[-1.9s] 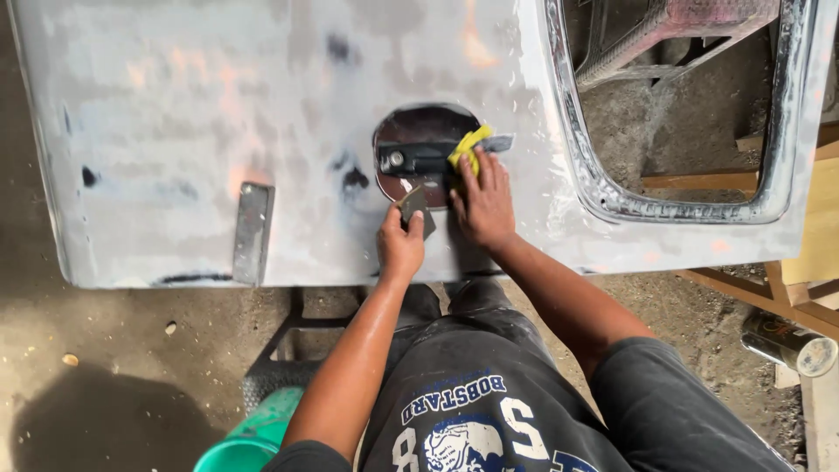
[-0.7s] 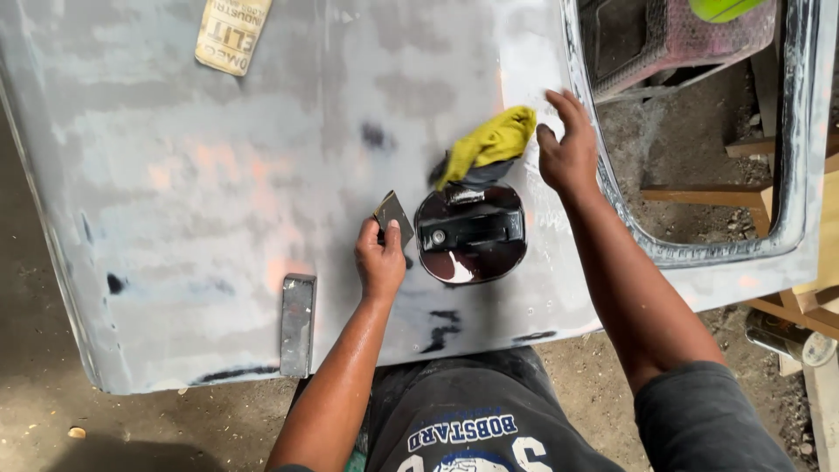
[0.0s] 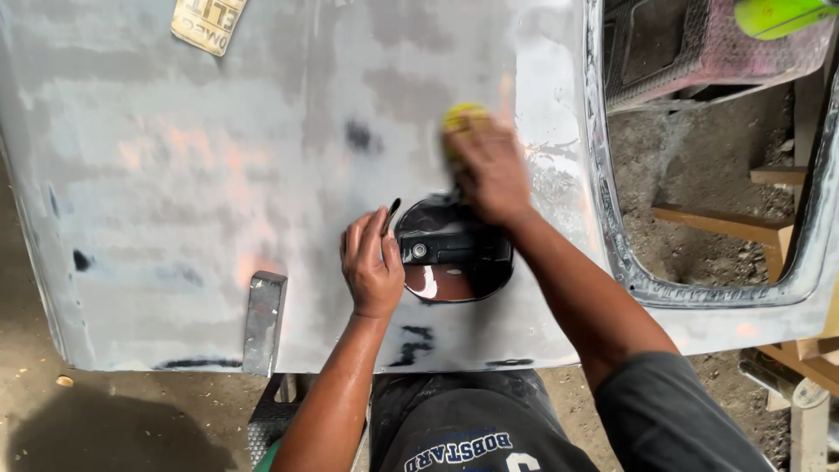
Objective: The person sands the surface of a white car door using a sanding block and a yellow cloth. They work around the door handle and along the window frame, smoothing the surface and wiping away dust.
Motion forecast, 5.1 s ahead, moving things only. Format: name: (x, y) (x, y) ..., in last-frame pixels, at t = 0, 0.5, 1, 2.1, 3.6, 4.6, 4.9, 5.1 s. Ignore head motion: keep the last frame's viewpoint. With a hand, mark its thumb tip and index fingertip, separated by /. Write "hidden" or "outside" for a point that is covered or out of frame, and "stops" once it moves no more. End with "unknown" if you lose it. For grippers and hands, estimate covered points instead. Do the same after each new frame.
yellow cloth: (465, 130) (535, 124) (535, 120) (537, 120) (540, 118) (537, 120) (529, 96) (436, 7)
dark sandpaper pad: (391, 216) (449, 169) (465, 148) (382, 57) (486, 94) (342, 134) (351, 179) (359, 184)
left hand: (388, 233)/(382, 208) (487, 217)/(467, 169) (498, 207)/(483, 150) (448, 98)/(406, 46) (485, 139)/(498, 94) (397, 169)/(358, 125) (396, 206)/(364, 169) (404, 216)/(372, 177)
right hand: (456, 164)/(453, 125) (506, 147)/(531, 107) (504, 144)/(531, 103) (511, 143)/(533, 106) (512, 142)/(537, 105) (510, 146)/(532, 108) (500, 113)/(533, 72) (392, 55)/outside

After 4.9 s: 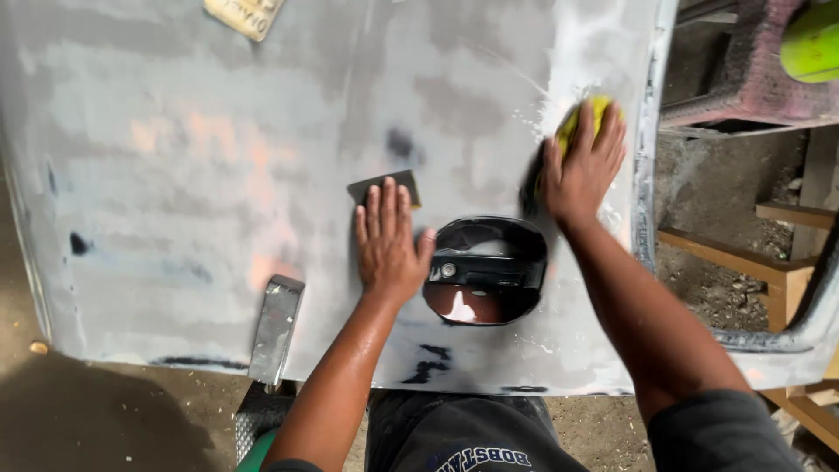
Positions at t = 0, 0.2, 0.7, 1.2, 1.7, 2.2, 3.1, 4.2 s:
yellow cloth: (581, 126) (499, 19) (622, 192) (622, 245) stops
dark sandpaper pad: (384, 193) (392, 199) (398, 155) (458, 122) (524, 185) (549, 223) (556, 141) (506, 150)
left hand: (428, 226)/(399, 184) (435, 237)/(407, 192) (446, 196)/(419, 148) (500, 167)/(485, 118) (541, 247)/(541, 189) (540, 280)/(559, 227) (561, 209)/(568, 143) (510, 194)/(517, 155)
right hand: (548, 139)/(589, 101) (443, 65)/(483, 7) (583, 214)/(606, 181) (590, 255)/(629, 226) stops

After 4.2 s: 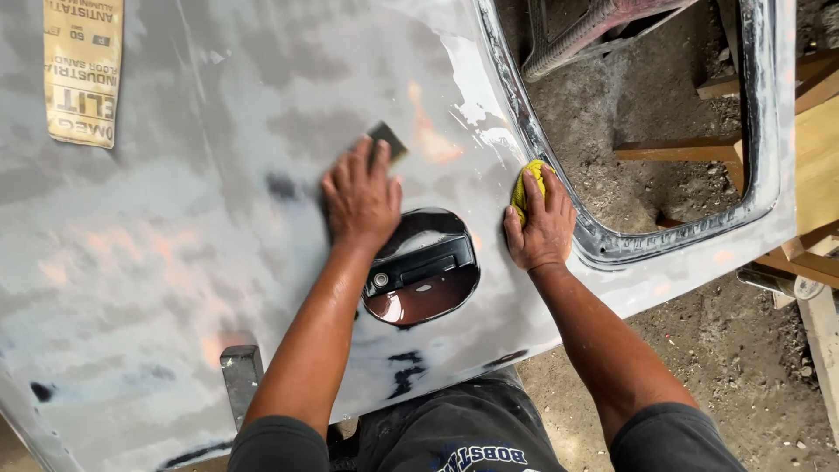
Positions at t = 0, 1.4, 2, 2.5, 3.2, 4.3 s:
yellow cloth: (530, 187) (561, 268) (560, 259) (527, 138) (444, 117) (437, 109)
dark sandpaper pad: (380, 147) (504, 241) (586, 222) (606, 220) (598, 208) (544, 118)
left hand: (404, 185)/(391, 147) (510, 262)/(501, 253) (618, 287)/(574, 251) (567, 161)/(544, 128) (464, 151)/(448, 119) (477, 117)/(433, 90)
right hand: (509, 211)/(528, 171) (561, 296)/(552, 266) (597, 209)/(590, 196) (607, 210)/(603, 192) (597, 208)/(595, 189) (536, 115)/(544, 108)

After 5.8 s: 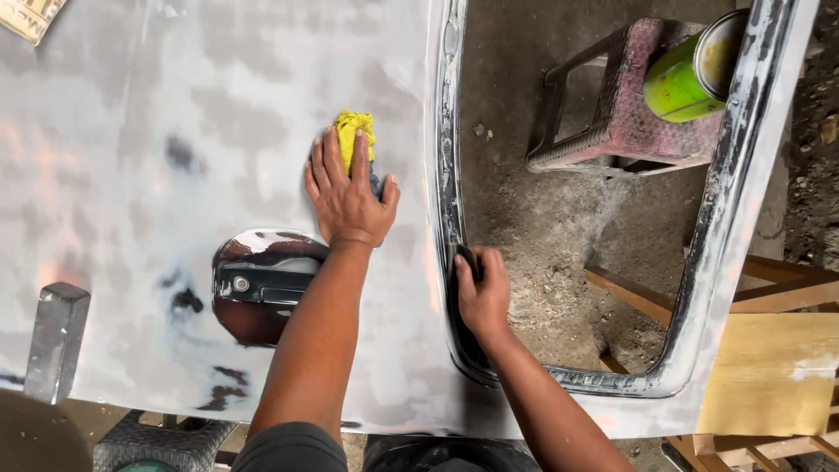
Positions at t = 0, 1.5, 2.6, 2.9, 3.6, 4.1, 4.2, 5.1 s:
yellow cloth: (354, 142) (380, 153) stops
dark sandpaper pad: (468, 264) (455, 185) (466, 237) (457, 128) (462, 181) (457, 144) (459, 155) (474, 285)
left hand: (392, 179)/(359, 129) (422, 207)/(399, 148) (415, 203)/(398, 146) stops
right hand: (460, 258)/(470, 256) (448, 178)/(460, 172) (458, 233)/(468, 229) (449, 125)/(463, 120) (454, 176)/(465, 171) (448, 145)/(461, 139) (452, 152)/(464, 144) (467, 278)/(476, 274)

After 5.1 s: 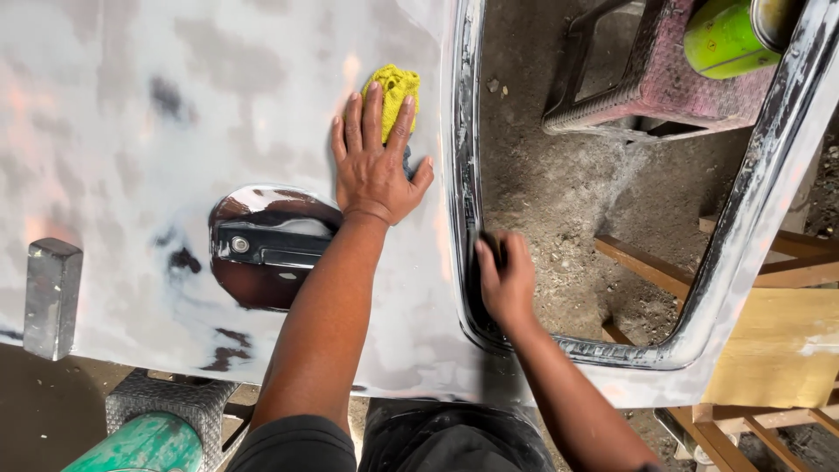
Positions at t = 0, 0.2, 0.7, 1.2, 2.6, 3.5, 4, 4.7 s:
yellow cloth: (391, 101) (393, 101) (391, 100) (392, 101) (400, 148) stops
dark sandpaper pad: (489, 252) (490, 212) (491, 255) (480, 178) (494, 278) (494, 277) (498, 317) (488, 300)
left hand: (425, 162)/(411, 94) (426, 161)/(411, 94) (425, 161)/(410, 94) (425, 162)/(412, 97) (437, 197)/(417, 140) stops
right hand: (481, 244)/(492, 240) (480, 203)/(490, 198) (485, 250)/(496, 246) (471, 174)/(483, 167) (486, 271)/(498, 267) (483, 272)/(495, 268) (488, 309)/(499, 302) (479, 292)/(490, 288)

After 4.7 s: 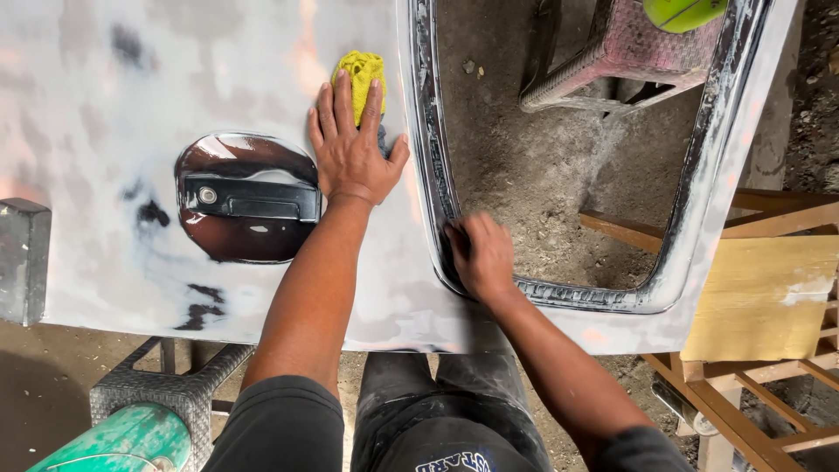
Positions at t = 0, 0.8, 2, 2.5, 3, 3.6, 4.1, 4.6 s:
yellow cloth: (359, 85) (358, 86) (360, 87) (358, 85) (364, 69) (365, 27) stops
dark sandpaper pad: (458, 239) (448, 196) (441, 162) (448, 144) (458, 175) (447, 117) stops
left hand: (402, 139)/(375, 77) (400, 139)/(375, 78) (399, 138)/(375, 78) (398, 137)/(374, 78) (407, 123)/(379, 59) (400, 84)/(378, 15) stops
right hand: (448, 232)/(458, 227) (442, 193)/(450, 187) (434, 158)/(445, 152) (440, 142)/(454, 138) (447, 168)/(458, 164) (437, 106)/(451, 103) stops

